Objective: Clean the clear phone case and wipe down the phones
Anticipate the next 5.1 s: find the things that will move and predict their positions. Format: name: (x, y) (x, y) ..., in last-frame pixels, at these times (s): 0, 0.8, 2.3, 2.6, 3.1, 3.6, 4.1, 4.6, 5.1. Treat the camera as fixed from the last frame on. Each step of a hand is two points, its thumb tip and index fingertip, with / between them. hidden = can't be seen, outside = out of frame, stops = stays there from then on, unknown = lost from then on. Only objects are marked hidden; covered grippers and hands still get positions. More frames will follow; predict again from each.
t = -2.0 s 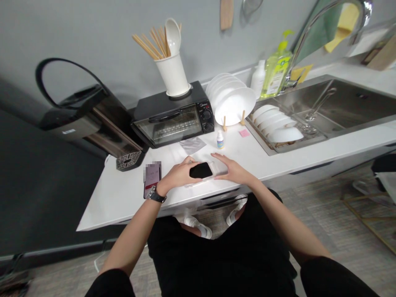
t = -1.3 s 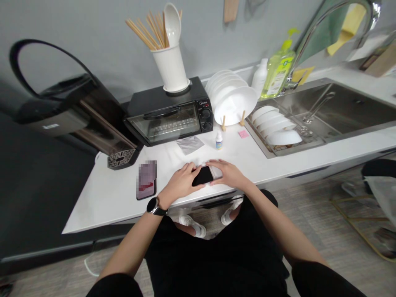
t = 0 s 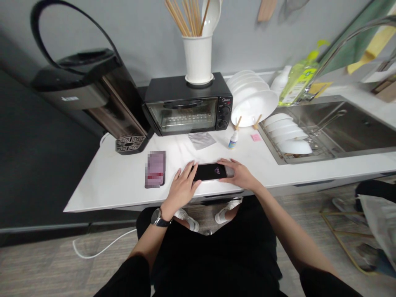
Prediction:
black smartphone in clear case: (212, 172) (207, 173) (208, 171) (201, 172) (208, 170) (210, 170) (202, 172) (206, 171) (210, 170)
gray cleaning cloth: (202, 140) (194, 142) (196, 180) (209, 169) (200, 179) (194, 175) (210, 168) (210, 176) (194, 178)
left hand: (199, 181)/(200, 162) (197, 185)/(194, 159) (192, 184)/(188, 155) (198, 185)/(188, 154) (195, 185)/(188, 154) (193, 184)/(187, 156) (197, 184)/(188, 154) (197, 184)/(188, 153) (190, 184)/(188, 157)
right hand: (219, 179)/(212, 162) (197, 143)/(194, 142) (193, 196)/(192, 179) (209, 180)/(211, 165) (200, 195)/(197, 180) (182, 191)/(188, 174) (205, 178)/(210, 164) (209, 190)/(207, 174) (184, 197)/(189, 178)

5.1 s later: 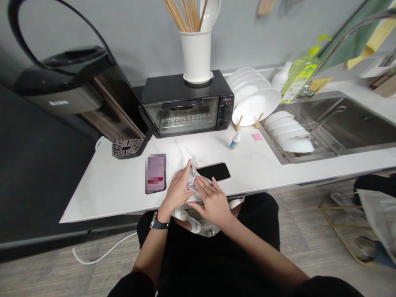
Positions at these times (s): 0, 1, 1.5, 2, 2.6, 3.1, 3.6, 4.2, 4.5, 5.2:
black smartphone in clear case: (213, 172) (206, 176) (213, 172) (209, 175) (200, 153) stops
gray cleaning cloth: (197, 181) (212, 172) (202, 180) (197, 190) (224, 176) (213, 180) (209, 178) (212, 180) (213, 190) (212, 181)
left hand: (192, 188)/(190, 159) (201, 187)/(191, 157) (196, 187)/(192, 159) (194, 193)/(189, 168) (212, 163)/(199, 153) (204, 174)/(208, 173) (205, 173)/(202, 179) (206, 191)/(207, 194) (203, 196)/(203, 203) (202, 181)/(204, 171)
right hand: (188, 201)/(191, 182) (214, 181)/(216, 166) (206, 195)/(205, 177) (204, 198)/(193, 193) (232, 176)/(231, 173) (219, 176)/(220, 174) (213, 176)/(215, 171) (223, 187)/(222, 192) (225, 196)/(223, 197) (225, 175)/(225, 178)

